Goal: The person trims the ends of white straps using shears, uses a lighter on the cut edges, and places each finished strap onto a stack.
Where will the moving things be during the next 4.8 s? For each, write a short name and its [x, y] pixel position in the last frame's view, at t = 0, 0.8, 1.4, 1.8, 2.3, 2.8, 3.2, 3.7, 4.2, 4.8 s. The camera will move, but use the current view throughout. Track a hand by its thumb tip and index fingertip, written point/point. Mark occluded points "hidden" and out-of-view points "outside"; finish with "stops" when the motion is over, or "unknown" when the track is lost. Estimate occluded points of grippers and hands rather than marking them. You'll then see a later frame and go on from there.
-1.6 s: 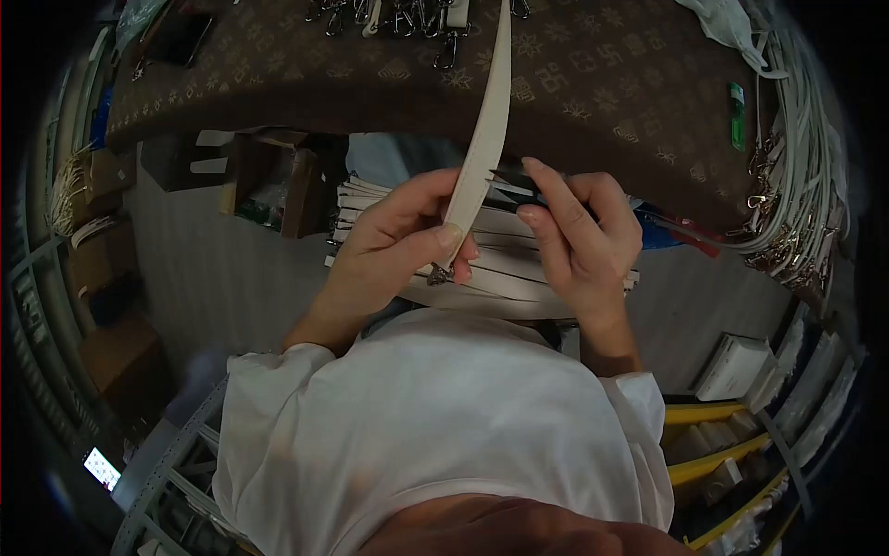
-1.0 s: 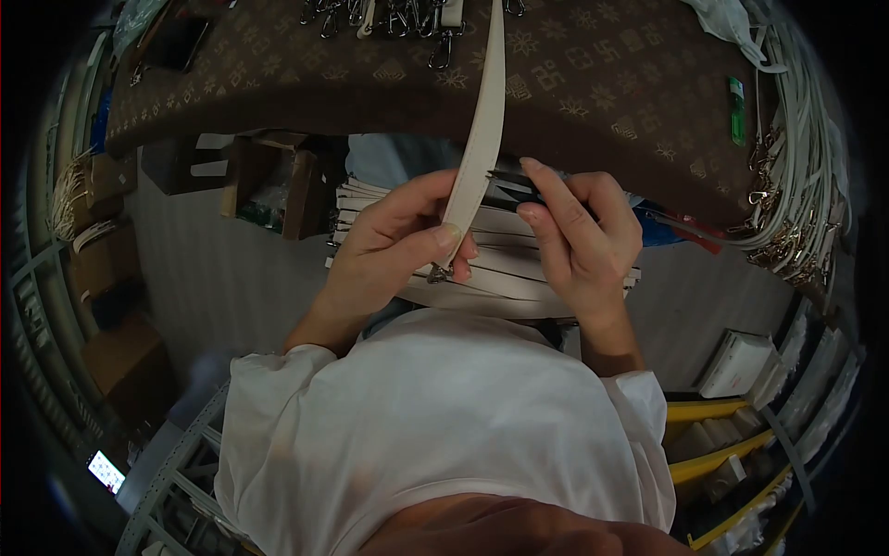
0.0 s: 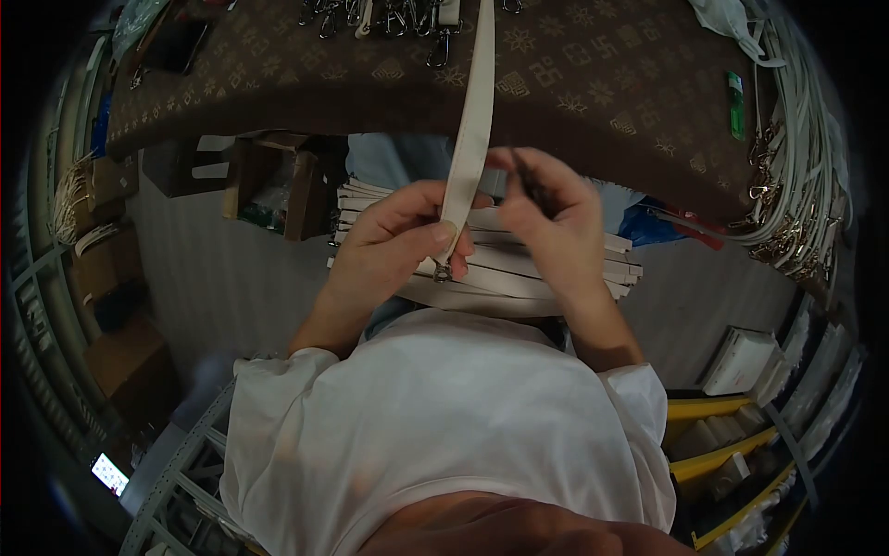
white strap with metal clasp: [476, 118] [525, 125] [522, 134] [527, 138] [523, 138] [523, 141] [526, 144] [547, 139] [533, 217] [488, 228]
black thread shears: [529, 183] [571, 137] [570, 210] [498, 246] [495, 244] [513, 226] [547, 231] [630, 95] [683, 235] [694, 305]
left hand: [444, 232]/[473, 196] [456, 246]/[471, 252] [458, 257]/[483, 236] [463, 259]/[483, 249] [462, 255]/[483, 243] [462, 252]/[484, 244] [471, 257]/[487, 237] [413, 294]/[428, 283] [349, 245]/[350, 254] [359, 220]/[354, 213]
right hand: [507, 186]/[506, 156] [544, 146]/[519, 140] [543, 210]/[562, 169] [504, 267]/[506, 224] [499, 263]/[503, 223] [514, 247]/[526, 211] [499, 240]/[512, 211] [569, 80]/[556, 82] [756, 193]/[736, 179] [677, 289]/[682, 285]

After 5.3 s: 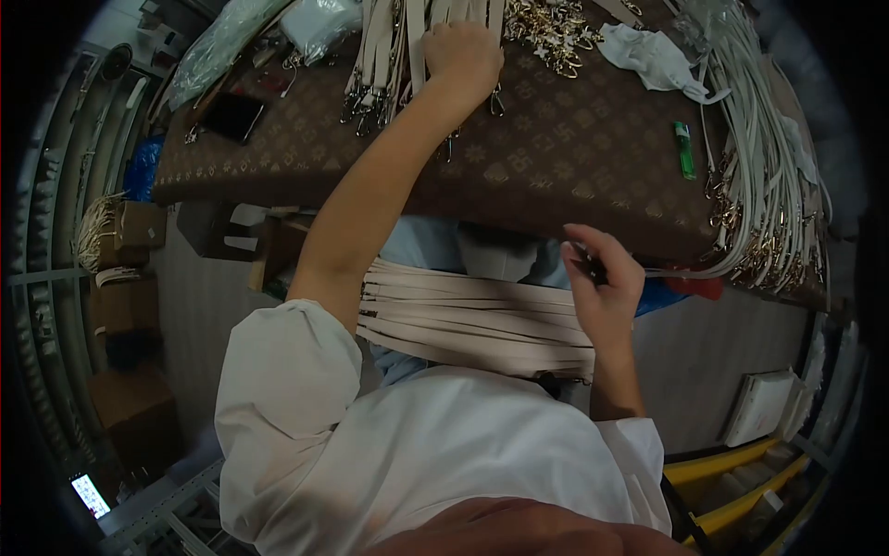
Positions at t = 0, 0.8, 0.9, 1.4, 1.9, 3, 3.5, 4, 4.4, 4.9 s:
white strap with metal clasp: [495, 17] [517, 155] [497, 166] [473, 181] [461, 193] [457, 197] [457, 198] [457, 200] [462, 201] [448, 200]
black thread shears: [593, 265] [545, 206] [529, 210] [506, 199] [503, 216] [467, 247] [466, 249] [467, 250] [491, 242] [492, 227]
left hand: [495, 51]/[471, 48] [491, 254]/[494, 224] [484, 268]/[487, 243] [460, 284]/[473, 265] [440, 265]/[455, 249] [432, 262]/[449, 250] [430, 259]/[448, 249] [432, 260]/[448, 249] [437, 260]/[454, 252] [447, 283]/[458, 265]
right hand: [573, 254]/[576, 230] [520, 212]/[509, 207] [495, 223]/[487, 222] [469, 219]/[477, 228] [484, 226]/[489, 201] [474, 262]/[470, 227] [475, 267]/[470, 230] [473, 265]/[471, 232] [465, 249]/[470, 227] [469, 231]/[462, 235]

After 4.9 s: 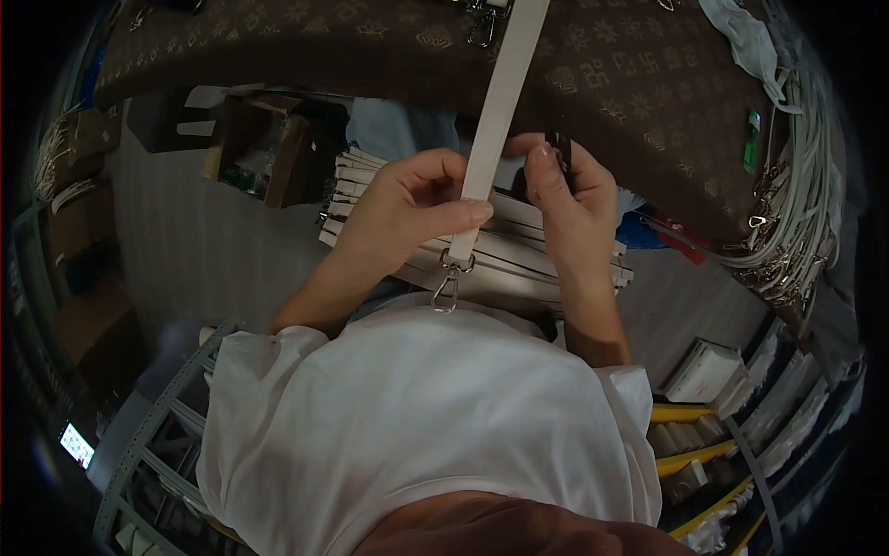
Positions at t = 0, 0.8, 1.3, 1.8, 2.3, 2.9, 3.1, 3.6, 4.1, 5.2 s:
white strap with metal clasp: [501, 100] [496, 106] [494, 109] [496, 112] [499, 112] [498, 111] [501, 112] [506, 113] [504, 112] [521, 297]
black thread shears: [560, 154] [514, 212] [513, 213] [513, 213] [527, 203] [520, 196] [520, 197] [523, 197] [585, 168] [657, 328]
left hand: [482, 218]/[496, 191] [481, 226]/[479, 209] [477, 224]/[477, 208] [481, 224]/[479, 210] [482, 225]/[486, 204] [479, 227]/[486, 201] unknown
right hand: [528, 152]/[511, 151] [522, 234]/[529, 189] unknown

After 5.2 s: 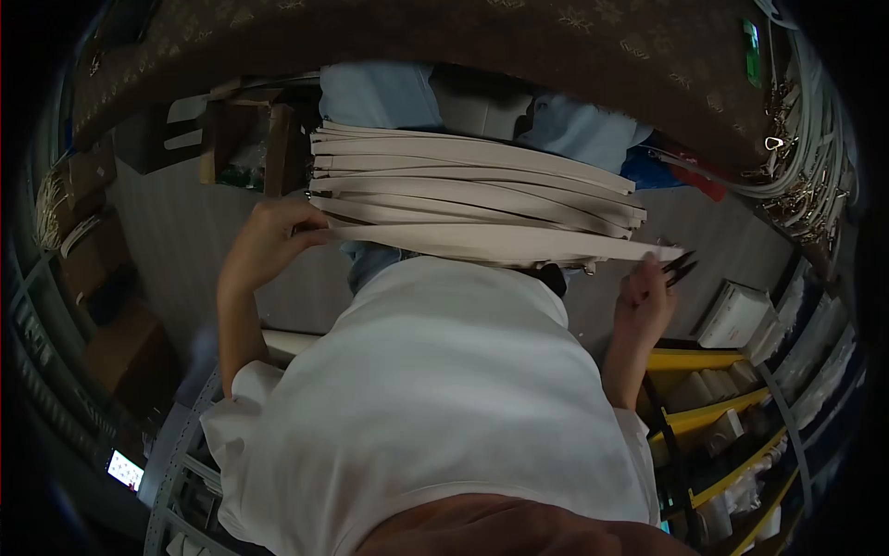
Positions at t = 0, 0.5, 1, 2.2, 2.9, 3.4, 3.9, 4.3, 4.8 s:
white strap with metal clasp: [507, 246] [466, 257] hidden hidden hidden hidden hidden hidden hidden
white strap with metal clasp: hidden outside hidden outside [446, 5] [441, 7] [459, 7] [471, 14] outside
black thread shears: [676, 270] [667, 194] [679, 136] [463, 100] [450, 106] [444, 108] [462, 84] [554, 17] [685, 8]
left hand: [319, 241]/[324, 222] outside outside [415, 141]/[442, 119] [412, 141]/[441, 115] [409, 143]/[437, 120] [423, 150]/[445, 127] [420, 155]/[446, 130] [464, 168]/[479, 122]
right hand: [653, 259]/[650, 273] [613, 172]/[615, 171] [582, 100]/[580, 109] [490, 135]/[500, 72] [482, 141]/[481, 86] [483, 137]/[477, 84] [409, 137]/[426, 104] [518, 23]/[503, 40] [707, 12]/[721, 3]

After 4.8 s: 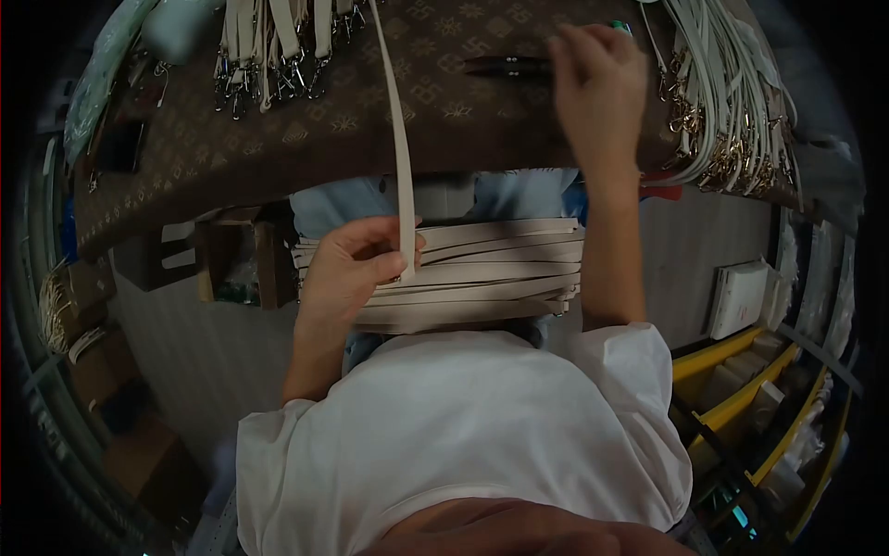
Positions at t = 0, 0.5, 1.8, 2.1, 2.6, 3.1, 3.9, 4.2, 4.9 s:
white strap with metal clasp: [397, 118] [408, 136] [410, 147] [401, 133] [408, 132] [403, 151] [401, 154] [404, 152] [379, 162]
black thread shears: [508, 65] [508, 65] [508, 65] [508, 65] [510, 52] [410, 225] [407, 229] [446, 191] [427, 181]
green lighter: [621, 29] [606, 94] [443, 203] [616, 83] [652, 67] stops
left hand: [402, 259]/[408, 219] [425, 252]/[404, 231] [426, 252]/[397, 236] [411, 239]/[408, 209] [374, 225]/[396, 216] [378, 251]/[401, 232] [379, 250]/[397, 224] [376, 249]/[403, 232] [399, 261]/[393, 248]
right hand: [558, 44]/[568, 26] [614, 96]/[585, 95] [446, 190]/[448, 226] [606, 77]/[614, 63] [546, 61]/[544, 57] [434, 246]/[426, 202] [428, 242]/[418, 208] [440, 213]/[449, 177] [438, 194]/[435, 166]

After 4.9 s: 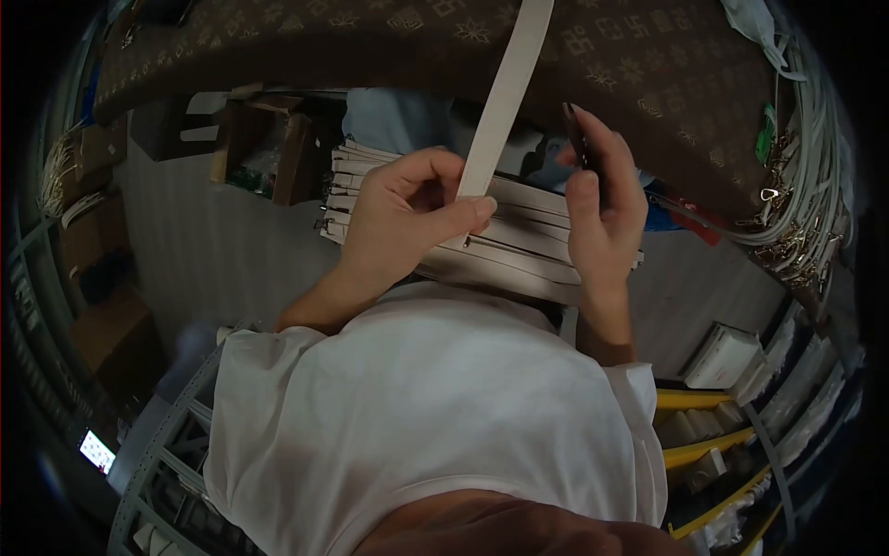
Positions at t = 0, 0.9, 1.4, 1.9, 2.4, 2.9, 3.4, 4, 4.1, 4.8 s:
white strap with metal clasp: [507, 90] [510, 97] [514, 96] [519, 96] [566, 133] [489, 287] [372, 327] hidden hidden hidden
black thread shears: [576, 139] [525, 194] [525, 195] [546, 178] [764, 82] [655, 317] [654, 286] [648, 233] [647, 221] [635, 189]
right hand: [566, 155]/[569, 124] [527, 215]/[538, 173] [530, 214]/[541, 175] [504, 196]/[514, 170] [711, 48]/[689, 38] [641, 307]/[626, 315] [620, 241]/[599, 250] [614, 208]/[600, 224] [619, 205]/[605, 219] [614, 174]/[596, 185]

